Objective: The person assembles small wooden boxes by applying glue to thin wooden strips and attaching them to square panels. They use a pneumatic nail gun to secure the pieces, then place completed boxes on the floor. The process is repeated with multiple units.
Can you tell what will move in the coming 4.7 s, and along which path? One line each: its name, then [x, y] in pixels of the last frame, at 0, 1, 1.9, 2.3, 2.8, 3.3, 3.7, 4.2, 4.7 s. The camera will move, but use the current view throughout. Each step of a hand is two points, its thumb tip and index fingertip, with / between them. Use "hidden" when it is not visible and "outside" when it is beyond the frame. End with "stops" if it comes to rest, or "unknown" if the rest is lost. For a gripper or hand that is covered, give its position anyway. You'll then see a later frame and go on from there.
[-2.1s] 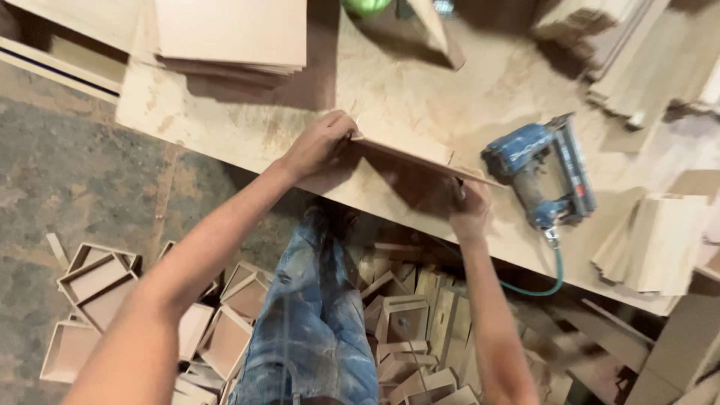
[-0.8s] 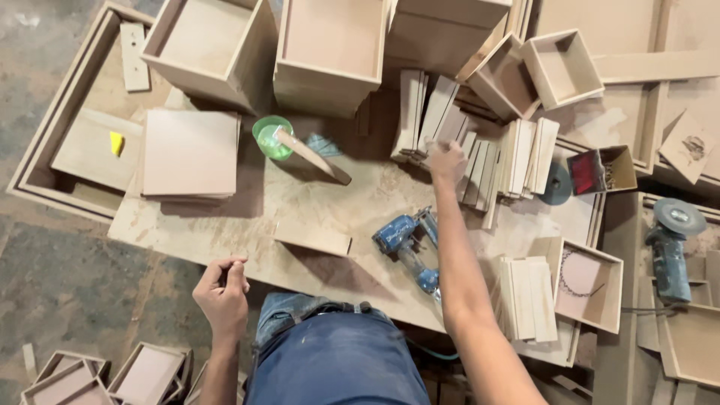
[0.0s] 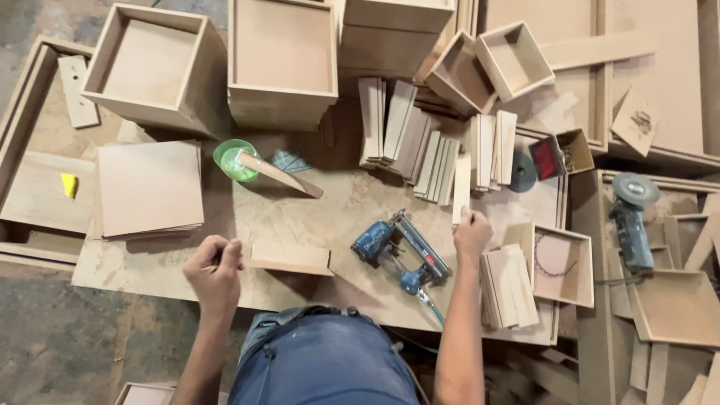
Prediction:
grooved wooden strip: [461, 188] [201, 280] [253, 286] [237, 275] [249, 284] [247, 252] [217, 231] [231, 239] [221, 251]
wooden glue spreader stick: [279, 174] [284, 188] [291, 268] [313, 286] [310, 271] [316, 274] [311, 258] [298, 251] [329, 230]
left hand: [236, 239]/[236, 252] [207, 267]/[215, 265] [256, 307]/[262, 279] [241, 300]/[244, 270] [247, 308]/[241, 279] [250, 255]/[237, 251] [174, 222]/[197, 227] [201, 238]/[211, 234] [187, 245]/[201, 239]
right hand: [466, 208]/[468, 209] [287, 209]/[288, 189] [295, 306]/[285, 275] [320, 324]/[310, 292] [326, 308]/[311, 284] [329, 313]/[317, 281] [303, 299]/[306, 260] [293, 297]/[294, 258] [332, 277]/[331, 249]

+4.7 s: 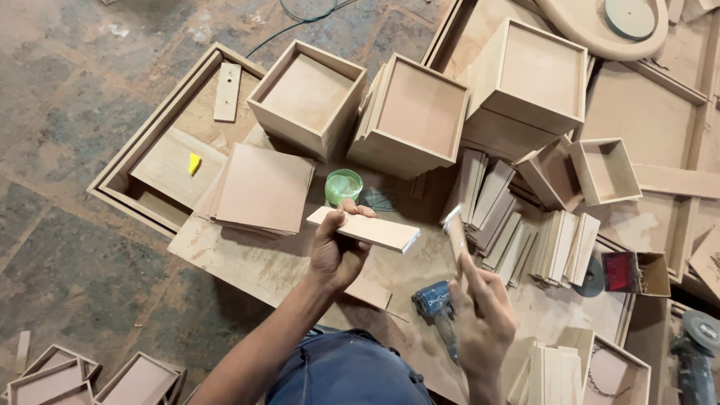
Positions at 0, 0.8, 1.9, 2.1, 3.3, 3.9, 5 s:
square wooden panel with attached base strip: [368, 296] [368, 296] [368, 296] [368, 296] [440, 343] [422, 338] [366, 335]
grooved wooden strip: [364, 228] [286, 239] [363, 300] [366, 321] [373, 308] [372, 308] [357, 305]
wooden glue spreader stick: [459, 245] [381, 196] [363, 216] stops
left hand: [343, 213]/[350, 213] [273, 234]/[274, 229] [331, 316]/[341, 299] [362, 334]/[375, 316] [385, 324]/[404, 306] [385, 326]/[402, 306] [365, 310]/[368, 300]
right hand: [453, 286]/[463, 261] [382, 212]/[390, 196] [376, 327]/[366, 322] [368, 344]/[359, 336] [402, 334]/[408, 321] stops

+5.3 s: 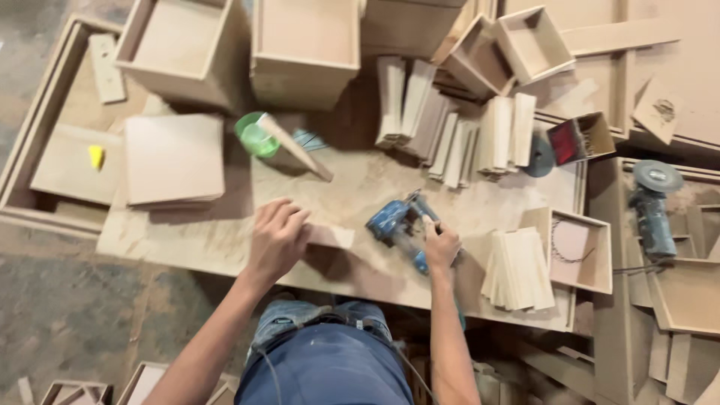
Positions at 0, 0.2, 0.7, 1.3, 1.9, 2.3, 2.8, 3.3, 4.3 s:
grooved wooden strip: [309, 234] [310, 226] [330, 211] [322, 221] stops
grooved wooden strip: hidden [415, 92] [420, 80] [388, 125] [355, 149] [203, 171] [163, 211] [238, 238] [279, 231]
grooved wooden strip: [522, 129] [522, 129] [522, 129] [522, 129] [522, 129] [532, 128] [495, 196] [411, 248] [418, 256]
left hand: [306, 225]/[307, 212] [300, 215]/[297, 217] [347, 200]/[347, 203] [373, 178]/[385, 139] [375, 155]/[365, 120] [259, 173]/[228, 152] [220, 213]/[186, 196] [252, 256]/[249, 230] [281, 248]/[285, 217]
right hand: [427, 220]/[429, 229] [463, 186]/[477, 180] [400, 106]/[422, 98] [406, 163]/[405, 167] [501, 134]/[539, 134] [529, 151]/[541, 154] [496, 192]/[519, 179] [413, 260]/[429, 235] [400, 272]/[408, 242]

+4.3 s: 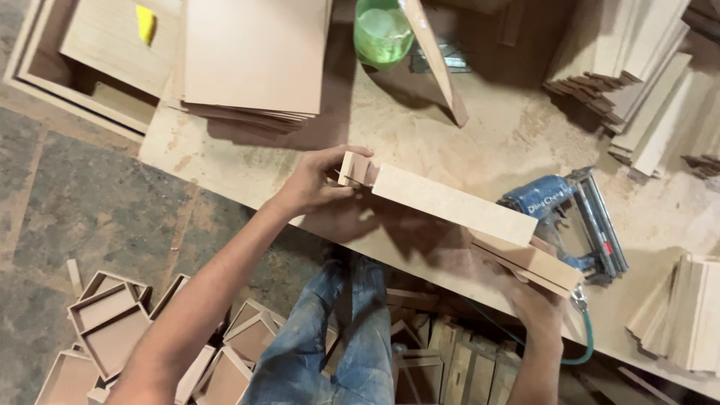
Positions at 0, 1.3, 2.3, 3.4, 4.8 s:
square wooden panel with attached base strip: [433, 220] [447, 217] [456, 220] [456, 241] [449, 223]
grooved wooden strip: [453, 205] [467, 200] [474, 201] [475, 226] [461, 207]
grooved wooden strip: [356, 170] [361, 176] [365, 174] [384, 196] [375, 187]
grooved wooden strip: [526, 262] [558, 234] [559, 229] [555, 254] [516, 215]
left hand: [353, 195]/[368, 156] [364, 184]/[379, 153] [369, 187]/[385, 152] [369, 204]/[393, 165] [370, 213]/[385, 164]
right hand: [493, 273]/[519, 239] [492, 242]/[511, 203] [495, 229]/[514, 192] [496, 251]/[505, 215] [516, 241]/[538, 198]

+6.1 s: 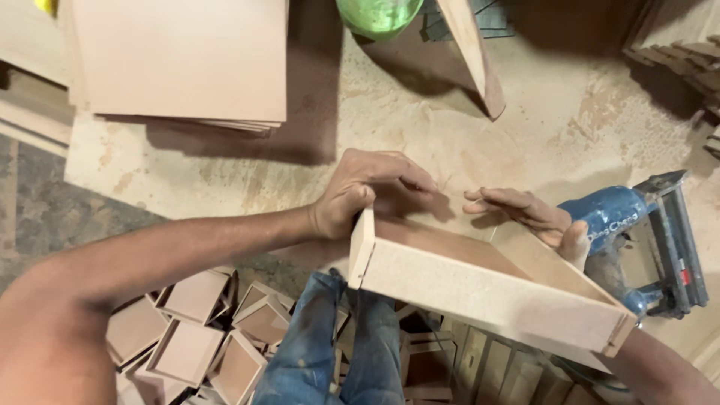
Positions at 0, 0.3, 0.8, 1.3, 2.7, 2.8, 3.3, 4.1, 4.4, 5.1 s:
square wooden panel with attached base strip: [450, 250] [450, 246] [442, 251] [397, 359] [357, 317] [349, 291] [340, 310] [300, 404] outside outside
grooved wooden strip: [491, 295] [489, 300] [486, 293] [425, 346] [427, 305] [401, 282] [377, 299] [338, 402] outside outside
grooved wooden strip: [361, 245] [360, 249] [352, 243] [310, 304] [320, 255] [310, 225] [320, 250] [239, 402] outside outside
grooved wooden strip: [554, 272] [553, 272] [549, 261] [523, 307] [410, 320] [406, 312] [387, 314] [393, 378] [389, 382] [402, 393]
blue pneumatic nail gun: [632, 247] [632, 247] [632, 247] [632, 247] [632, 247] [632, 247] [632, 247] [632, 247] [632, 247] [590, 252]
left hand: [366, 195]/[429, 187] [362, 192]/[424, 189] [356, 191]/[420, 187] [260, 350]/[256, 334] [335, 255]/[339, 256] [341, 245]/[344, 244] [330, 305]/[339, 287] outside outside outside
right hand: [588, 227]/[486, 198] [587, 225]/[487, 192] [583, 229]/[496, 184] [533, 352]/[572, 332] outside outside/[405, 402] [368, 403]/[386, 343] outside outside [559, 324]/[616, 295]

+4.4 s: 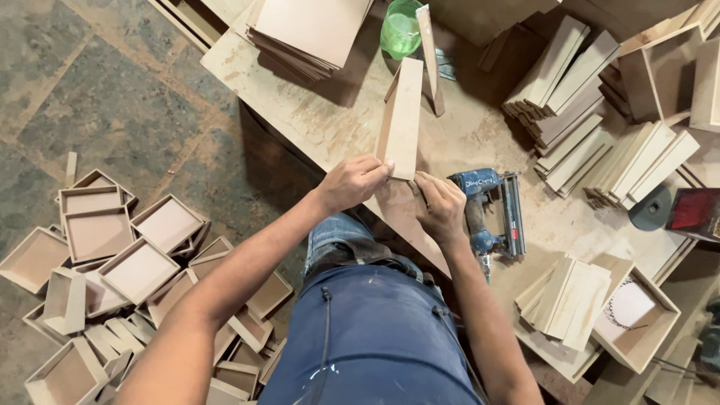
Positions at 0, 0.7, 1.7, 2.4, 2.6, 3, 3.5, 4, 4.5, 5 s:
square wooden panel with attached base strip: [386, 126] [387, 116] [387, 119] [389, 116] [389, 114] [391, 113] [382, 108] [380, 156] [377, 173] [379, 119]
grooved wooden strip: [404, 118] [410, 120] [410, 126] [413, 123] [414, 122] [416, 121] [405, 117] [399, 105] [381, 141] [397, 122]
grooved wooden strip: [394, 82] [389, 81] [385, 89] [386, 86] [386, 84] [388, 83] [381, 84] [418, 79] [416, 181] [402, 182]
grooved wooden strip: [395, 191] [402, 193] [400, 200] [406, 198] [407, 196] [410, 195] [402, 196] [372, 153] [340, 109] hidden
blue pneumatic nail gun: [487, 211] [489, 208] [460, 226] [463, 230] [465, 229] [469, 230] [480, 202] [472, 204] stops
left hand: [386, 180]/[392, 165] [388, 179]/[395, 168] [387, 180]/[393, 176] [390, 177]/[391, 177] [390, 177]/[393, 174] [390, 175]/[392, 173] [414, 170]/[398, 147] [399, 134]/[395, 77] [381, 148]/[399, 147] [401, 159]/[403, 144]
right hand: [413, 183]/[416, 175] [472, 211]/[497, 196] [437, 248]/[439, 234] [440, 248]/[447, 235] [442, 248]/[448, 233] [446, 247]/[452, 232] [461, 214]/[483, 202] [449, 198]/[470, 183] [429, 186]/[427, 162] [414, 183]/[420, 170]

